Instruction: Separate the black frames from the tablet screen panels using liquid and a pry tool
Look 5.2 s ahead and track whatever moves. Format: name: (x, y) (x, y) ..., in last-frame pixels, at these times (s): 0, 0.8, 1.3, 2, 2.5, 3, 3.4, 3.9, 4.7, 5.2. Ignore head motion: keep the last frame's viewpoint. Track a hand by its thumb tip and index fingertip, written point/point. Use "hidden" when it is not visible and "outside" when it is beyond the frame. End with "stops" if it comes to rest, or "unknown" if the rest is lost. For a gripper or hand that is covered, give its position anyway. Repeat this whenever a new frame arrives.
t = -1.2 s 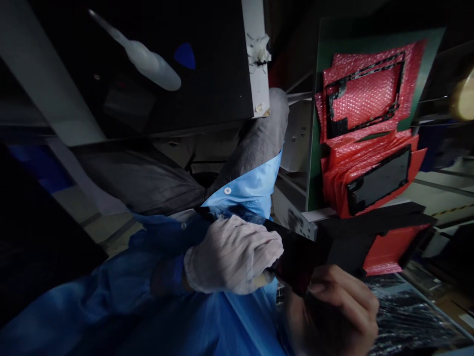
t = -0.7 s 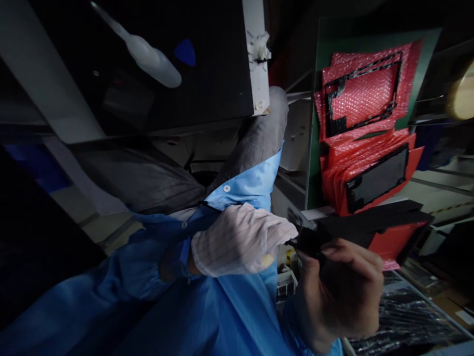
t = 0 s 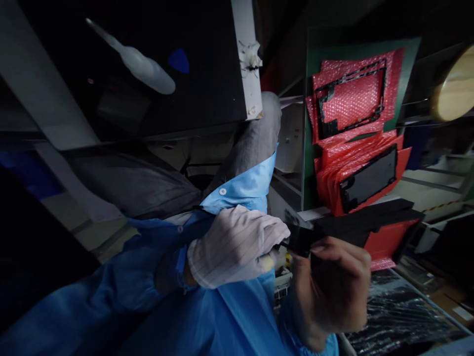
tablet screen panel with black frame: (270, 233) (261, 240) (262, 237) (262, 234) (260, 233) (261, 236) (261, 235) (261, 233) (262, 231) (260, 235)
left hand: (272, 230)/(282, 231) (274, 239)/(276, 242) (275, 236)/(277, 240) (273, 229)/(276, 235) (271, 231)/(273, 236) (270, 233)/(273, 237) (268, 233)/(273, 238) (269, 230)/(274, 237) (273, 227)/(274, 231) (261, 227)/(267, 227)
right hand: (299, 242)/(311, 252) (286, 259)/(286, 285) (296, 256)/(294, 285) (295, 254)/(294, 283) (294, 254)/(292, 280) (292, 252)/(294, 287) (294, 248)/(295, 287) (294, 248)/(292, 284) unknown

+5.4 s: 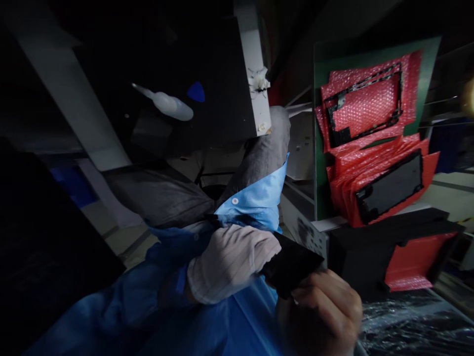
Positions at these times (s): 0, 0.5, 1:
tablet screen panel with black frame: (270, 253) (289, 258) (264, 237)
left hand: (272, 247)/(276, 244) (276, 243)/(289, 247) (232, 189)/(227, 161)
right hand: (294, 272)/(292, 303) (305, 277)/(298, 277) (286, 243)/(285, 241)

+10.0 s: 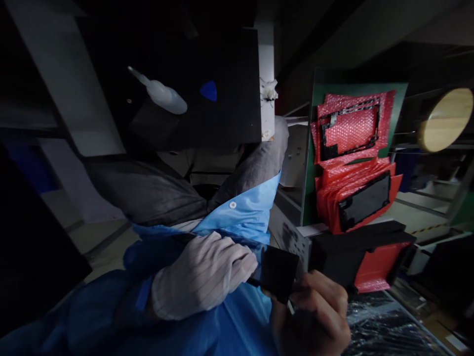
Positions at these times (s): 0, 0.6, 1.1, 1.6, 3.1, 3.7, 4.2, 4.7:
left hand: (247, 249)/(249, 255) (252, 250)/(250, 253) (249, 248)/(247, 253) (248, 247)/(247, 253) (250, 244)/(248, 253) (250, 247)/(246, 252) (246, 245)/(247, 251) (235, 243)/(247, 251)
right hand: (298, 277)/(288, 305) (295, 269)/(287, 303) (295, 270)/(286, 302) (294, 271)/(286, 303) (290, 268)/(285, 301) (290, 267)/(285, 300) (289, 268)/(286, 299) (282, 266)/(286, 295)

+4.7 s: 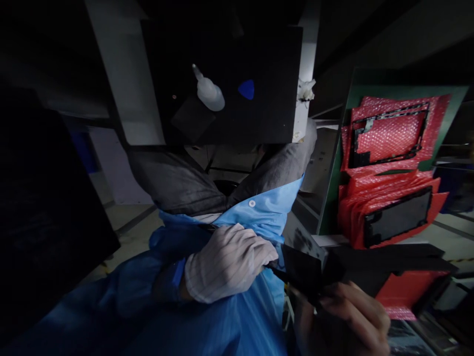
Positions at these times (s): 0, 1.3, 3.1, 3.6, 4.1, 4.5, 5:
tablet screen panel with black frame: (270, 259) (280, 270) (207, 224) (230, 253) (253, 282) (269, 287) (278, 285)
left hand: (258, 243)/(269, 253) (267, 254)/(271, 269) (161, 223)/(156, 238) unknown
right hand: (307, 275)/(312, 305) (310, 273)/(344, 294) (274, 301)/(286, 291) unknown

